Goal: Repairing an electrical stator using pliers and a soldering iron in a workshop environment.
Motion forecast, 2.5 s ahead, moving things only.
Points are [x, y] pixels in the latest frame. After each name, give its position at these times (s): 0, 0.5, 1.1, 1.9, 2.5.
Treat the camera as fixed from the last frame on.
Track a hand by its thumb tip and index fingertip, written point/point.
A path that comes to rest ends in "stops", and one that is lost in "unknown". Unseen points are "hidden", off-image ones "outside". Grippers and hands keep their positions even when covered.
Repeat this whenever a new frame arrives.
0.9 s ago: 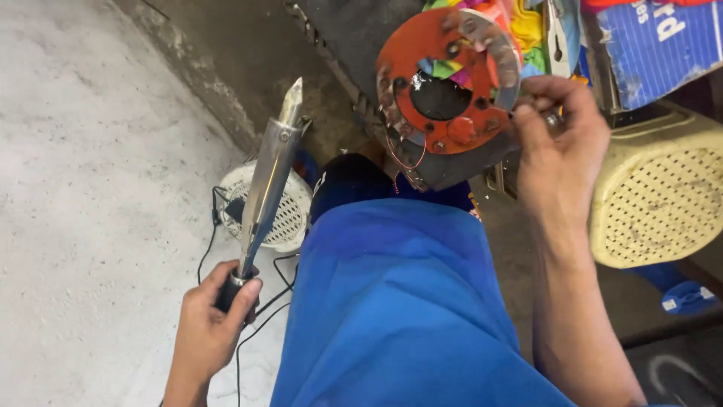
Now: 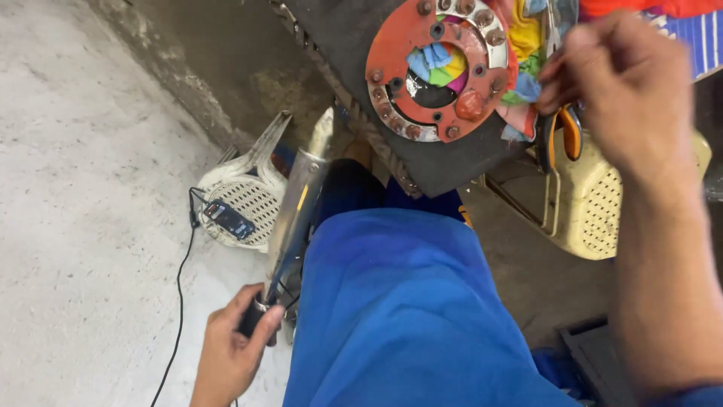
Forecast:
large soldering iron: [294, 220] [338, 242] [399, 267] [433, 235] [433, 240]
orange and black needle-nose pliers: [560, 96] [560, 96] outside [503, 155] [487, 128]
left hand: [279, 311]/[280, 295] [331, 319]/[328, 311] [415, 325]/[429, 339] [467, 302]/[478, 306] [472, 312]/[478, 312]
right hand: [569, 32]/[562, 54] [524, 160]/[570, 130] [691, 183]/[686, 127] [600, 218]/[588, 196] [591, 193]/[585, 178]

